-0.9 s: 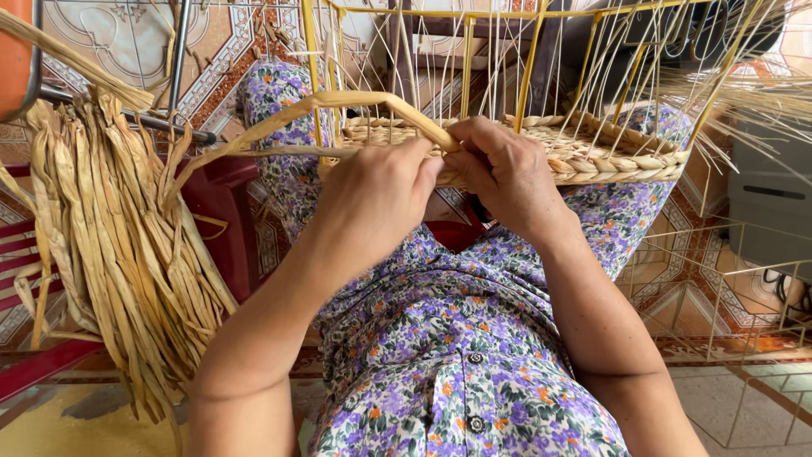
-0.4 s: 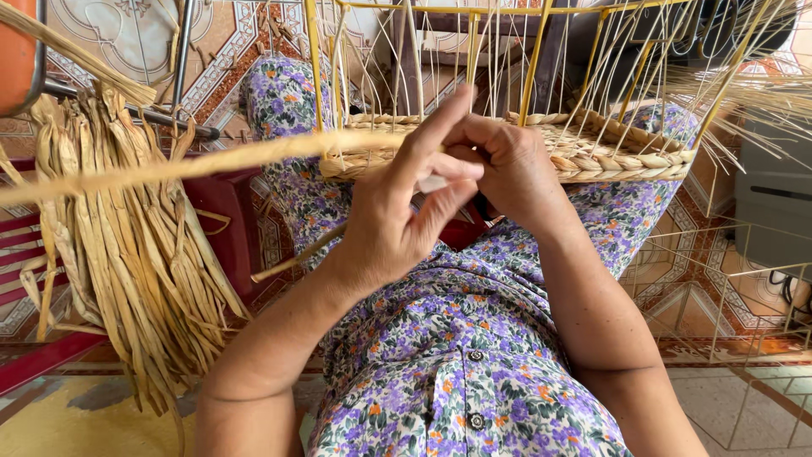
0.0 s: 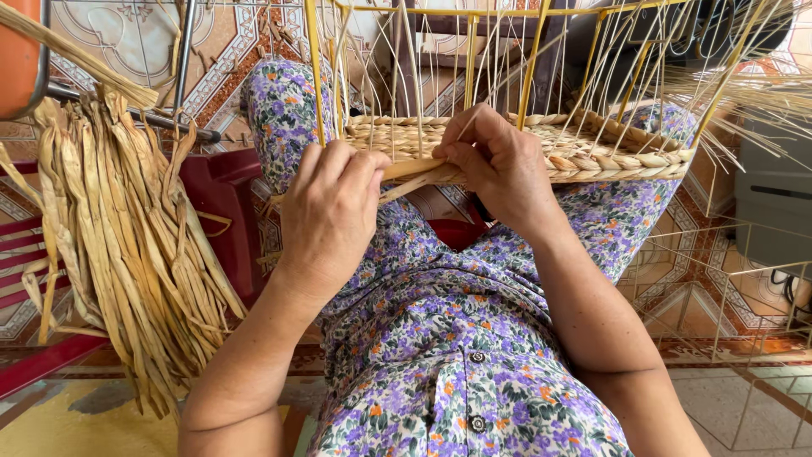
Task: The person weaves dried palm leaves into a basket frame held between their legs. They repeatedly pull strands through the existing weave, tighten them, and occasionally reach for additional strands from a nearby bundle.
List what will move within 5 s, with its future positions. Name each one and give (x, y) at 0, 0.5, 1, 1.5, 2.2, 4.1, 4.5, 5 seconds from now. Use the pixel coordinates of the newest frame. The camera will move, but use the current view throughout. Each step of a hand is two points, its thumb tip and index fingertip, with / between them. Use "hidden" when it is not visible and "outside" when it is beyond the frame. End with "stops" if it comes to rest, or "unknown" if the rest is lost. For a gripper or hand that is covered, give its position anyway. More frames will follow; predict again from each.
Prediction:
woven basket with yellow wire frame: (507, 108) (504, 105) (505, 105) (507, 100) (475, 79) (493, 93) (492, 103) (496, 103)
golden dried leaf strand: (396, 169) (314, 177) (256, 201) (274, 238) (296, 219) (296, 219) (279, 245) (278, 253)
short pale dried leaf strand: (396, 192) (411, 134) (427, 70) (306, 151) (290, 183) (290, 183) hidden hidden
long dried leaf strand: hidden hidden hidden hidden hidden outside (204, 222) (200, 226)
left hand: (386, 172)/(383, 156) (404, 167)/(403, 154) (417, 131)/(422, 135) (413, 189)/(412, 146) (266, 158)/(266, 151) outside (418, 173)/(406, 156) (414, 172)/(402, 159)
right hand: (447, 145)/(450, 141) (432, 165)/(430, 141) (436, 145)/(440, 130) (429, 146)/(428, 141) (460, 130)/(453, 112) (520, 159)/(512, 154) (436, 145)/(443, 136) (443, 186)/(453, 178)

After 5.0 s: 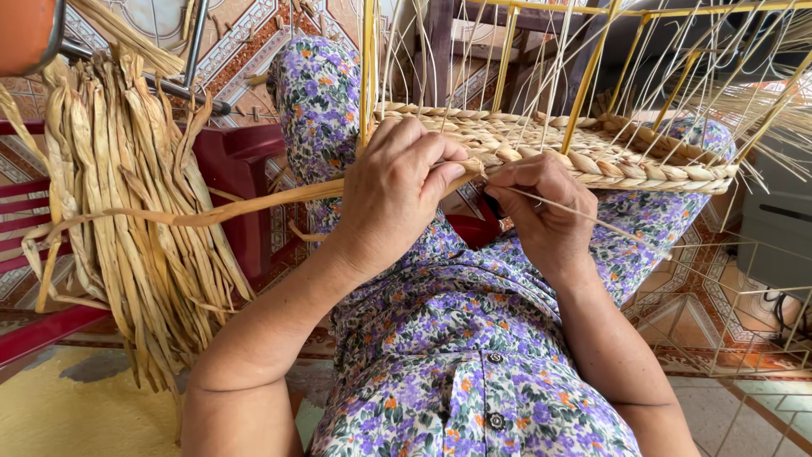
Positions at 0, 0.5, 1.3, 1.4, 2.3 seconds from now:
long dried leaf strand: (247, 206) (258, 188) (225, 197) (256, 191) (263, 254)
left hand: (463, 169)/(453, 156) (467, 174)/(452, 146) (435, 162)/(416, 150) (439, 155)/(427, 156) (420, 216)/(417, 143)
right hand: (487, 185)/(500, 178) (483, 130)/(489, 126) (451, 146)/(458, 135) (459, 145)/(464, 134) (450, 140)/(460, 137)

